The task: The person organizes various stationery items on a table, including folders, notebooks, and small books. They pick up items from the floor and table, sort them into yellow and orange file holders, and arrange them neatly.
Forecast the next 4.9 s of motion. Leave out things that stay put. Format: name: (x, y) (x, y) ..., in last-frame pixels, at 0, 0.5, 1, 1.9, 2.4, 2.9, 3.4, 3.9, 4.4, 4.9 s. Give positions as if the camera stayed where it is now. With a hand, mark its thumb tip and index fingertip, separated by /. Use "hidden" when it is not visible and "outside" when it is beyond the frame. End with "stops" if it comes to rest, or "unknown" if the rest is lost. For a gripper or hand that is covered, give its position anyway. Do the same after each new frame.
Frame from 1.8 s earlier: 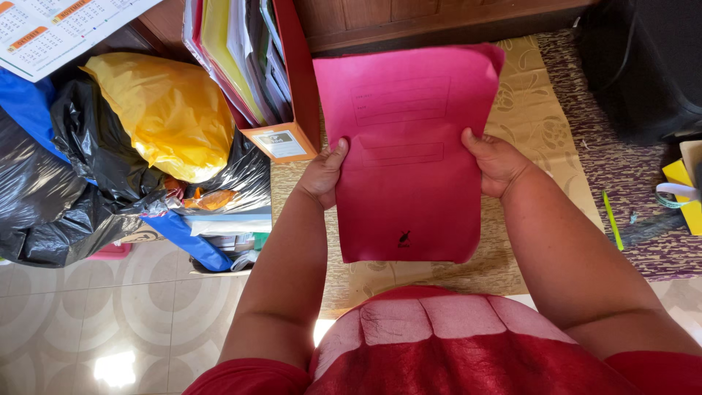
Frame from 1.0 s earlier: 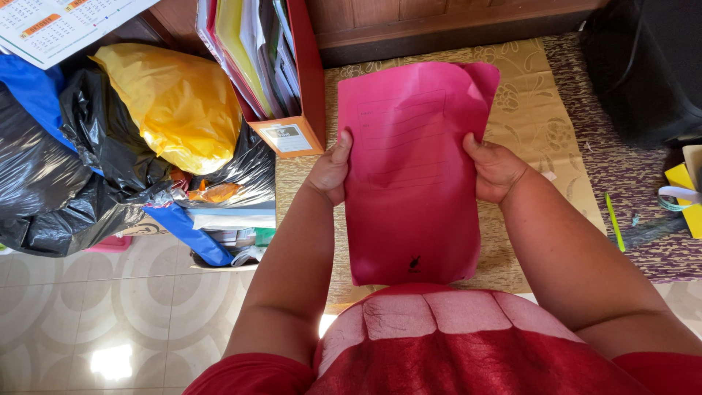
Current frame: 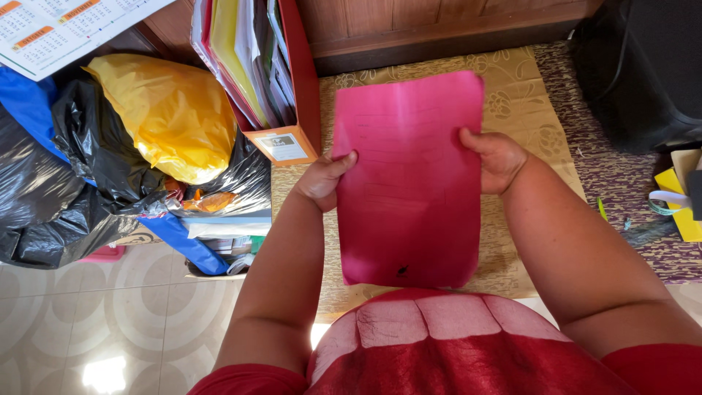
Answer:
pink paper folder: (408, 181) (399, 149) (411, 132) (393, 156) (340, 147) (168, 137) (28, 160) (5, 27) outside outside
left hand: (356, 153)/(371, 146) (335, 127)/(345, 115) (341, 135)/(367, 135) (377, 129)/(397, 141) (299, 170)/(299, 154) (288, 191)/(232, 160) (133, 182)/(118, 165) (115, 109)/(97, 82) (104, 38)/(107, 20) (190, 33)/(187, 20)
right hand: (464, 129)/(424, 145) (446, 151)/(426, 147) (452, 146)/(434, 139) (401, 153)/(393, 164) (387, 146)/(375, 140) (262, 191)/(260, 190) (218, 111)/(205, 84) (237, 83)/(207, 58) (241, 79)/(214, 57) (243, 79)/(213, 55)

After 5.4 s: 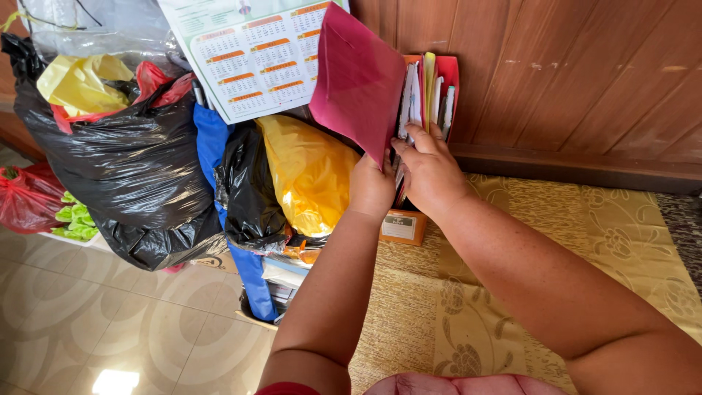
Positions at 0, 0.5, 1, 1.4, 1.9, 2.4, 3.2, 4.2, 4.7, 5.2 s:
pink paper folder: (360, 88) (380, 98) (372, 96) (400, 91) (399, 105) (387, 101) (364, 108) hidden hidden hidden
left hand: (388, 154)/(390, 144) (394, 169)/(397, 155) (390, 137)/(372, 119) (408, 144)/(402, 119) (399, 157)/(401, 132) (387, 142)/(383, 120) (393, 262)/(369, 238) (527, 329)/(535, 311) (561, 341)/(575, 324) outside
right hand: (408, 164)/(393, 141) (409, 165)/(398, 139) (408, 139)/(424, 109) (413, 146)/(414, 107) (415, 147)/(417, 107) (400, 136)/(431, 108) (515, 313)/(527, 286) outside outside outside

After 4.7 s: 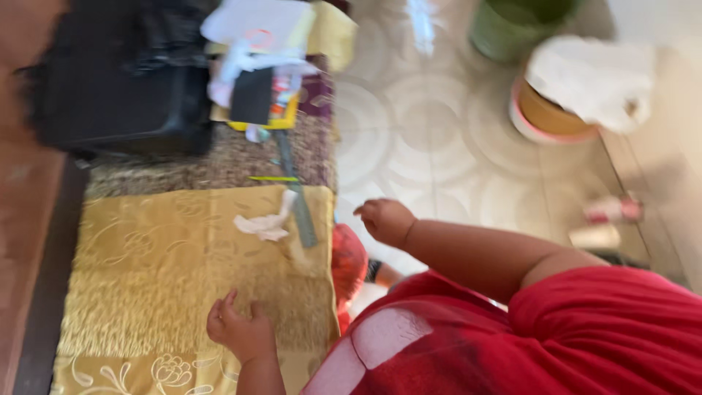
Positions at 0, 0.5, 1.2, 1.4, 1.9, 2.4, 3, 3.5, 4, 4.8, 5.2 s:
yellow file holder with sloping sides: hidden (657, 340) (657, 340) (657, 340) (657, 340) (657, 340) (657, 340) (665, 325) (647, 313) (532, 293) (478, 257)
yellow file holder with stepped sides: hidden (648, 377) (648, 377) (648, 377) (648, 377) (648, 377) (648, 377) (658, 370) (620, 363) (553, 358) (533, 302)
clear cup with pens: hidden hidden (688, 354) (688, 354) (688, 354) (688, 354) (688, 354) outside (690, 323) (568, 279) (508, 223)
stack of blue spiral notebook and papers: hidden (658, 379) (658, 379) (658, 379) (658, 379) (658, 379) (658, 379) (671, 375) (635, 374) (577, 382) (559, 316)
stack of small books with red cover: hidden (659, 336) (659, 336) (659, 336) (659, 336) (659, 336) (659, 336) (672, 323) (655, 311) (537, 291) (482, 251)
black tattoo sticker packet: hidden hidden hidden hidden hidden hidden (573, 334) (588, 343) (575, 331) (483, 313) (444, 277)
left hand: (255, 304)/(235, 294) (356, 256)/(348, 237) (382, 281)/(379, 261) (371, 290)/(370, 270) (417, 329)/(420, 306) (463, 335)/(465, 321) (516, 317)/(509, 316) (565, 324)/(552, 296) (552, 319)/(553, 297) (465, 316)/(459, 294) (423, 290)/(414, 270)
right hand: (364, 218)/(356, 216) (493, 305)/(490, 299) outside outside outside outside (532, 383)/(518, 382) (558, 377)/(548, 377) (539, 377)/(538, 379) outside (529, 360)/(537, 351)

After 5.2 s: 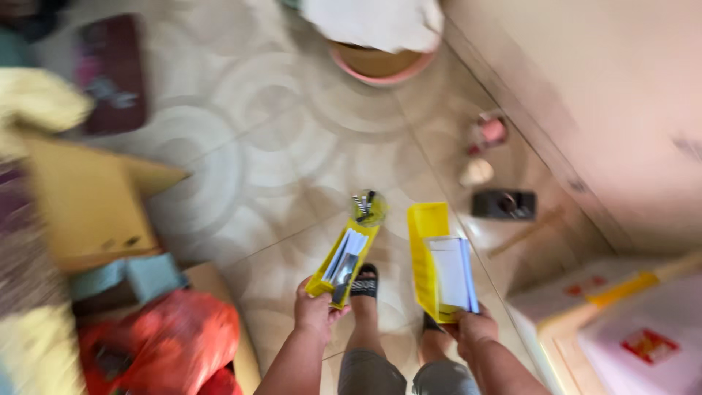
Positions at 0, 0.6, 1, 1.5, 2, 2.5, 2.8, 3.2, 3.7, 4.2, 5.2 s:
yellow file holder with sloping sides: (344, 260) outside outside outside outside outside outside outside outside stops
yellow file holder with stepped sides: (437, 261) (352, 255) (143, 371) outside outside stops
clear cup with pens: (369, 207) (170, 349) outside outside outside outside outside outside outside outside outside
stack of blue spiral notebook and papers: (453, 274) (377, 272) outside outside outside stops
stack of small books with red cover: (344, 253) outside outside outside outside outside outside outside outside stops
black tattoo sticker packet: (344, 274) outside outside outside outside outside outside outside outside stops
left hand: (327, 297)/(317, 277) outside outside outside outside outside outside outside outside outside outside
right hand: (454, 313)/(463, 298) (417, 273)/(409, 258) (228, 369)/(212, 348) outside outside outside outside outside outside outside outside

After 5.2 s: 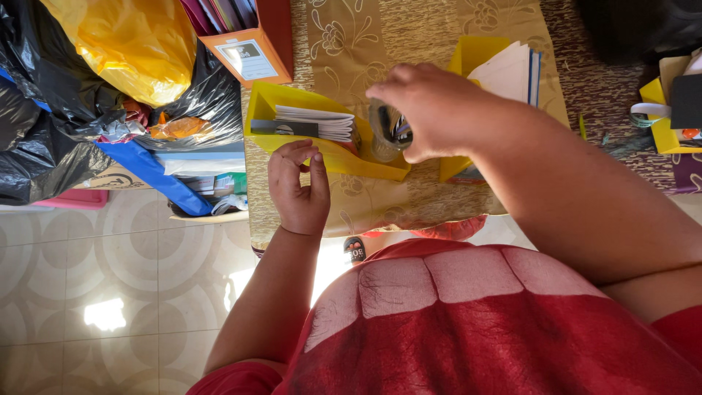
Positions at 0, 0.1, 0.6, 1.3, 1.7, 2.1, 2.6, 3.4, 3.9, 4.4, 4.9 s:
yellow file holder with stepped sides: (485, 99) (485, 99) (485, 99) (488, 102) (473, 112) (474, 120) (475, 118) (482, 102) stops
clear cup with pens: (391, 128) (386, 134) (379, 140) (396, 139) stops
stack of blue spiral notebook and papers: (509, 79) (509, 79) (509, 79) (509, 79) (485, 107) (485, 127) (479, 124) (667, 17) (578, 110) (542, 78) (542, 78)
left hand: (318, 154)/(314, 151) (314, 155)/(311, 153) (329, 161)/(326, 157) (480, 159)/(466, 120) (466, 148)/(454, 119) (452, 152)/(445, 127) (444, 152)/(443, 123) (412, 155)/(411, 140) (390, 161)/(385, 154) (288, 122)/(268, 107) (316, 138)/(303, 121)
right hand: (415, 162)/(374, 89) (409, 167)/(367, 102) (395, 157)/(362, 113) (538, 113)/(536, 83) (499, 132)/(465, 100) (510, 134)/(472, 122) (475, 130)/(473, 132) outside (609, 135)/(607, 135) (535, 71)/(539, 66) (363, 143)/(352, 107)

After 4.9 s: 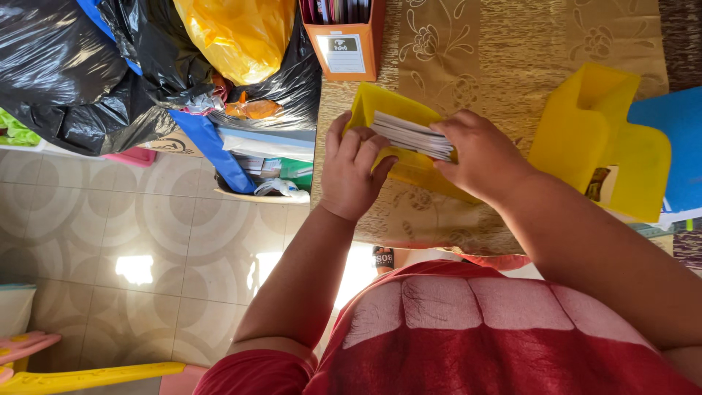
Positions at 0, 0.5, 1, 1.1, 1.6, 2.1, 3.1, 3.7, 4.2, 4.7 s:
stack of small books with red cover: (412, 136) (396, 150) (386, 174) (385, 169) (533, 105) outside (697, 179) stops
black tattoo sticker packet: (387, 145) (387, 145) (387, 145) (387, 145) (394, 151) (402, 158) (411, 127) (442, 81) (433, 99) (370, 155)
left hand: (393, 156)/(386, 138) (380, 180)/(374, 172) (373, 195)/(366, 189) (371, 194)/(365, 189) (366, 177)/(362, 164) (376, 155)/(379, 147) (395, 95)/(401, 82) (355, 117)/(357, 108) (380, 161)/(378, 136) (361, 196)/(360, 193)
right hand: (438, 167)/(434, 128) (420, 171)/(428, 152) (421, 195)/(418, 173) (422, 189)/(419, 171) (605, 152)/(623, 119) outside (424, 124)/(426, 112) (491, 73)/(486, 70) (468, 102)/(464, 104) (422, 176)/(418, 169)

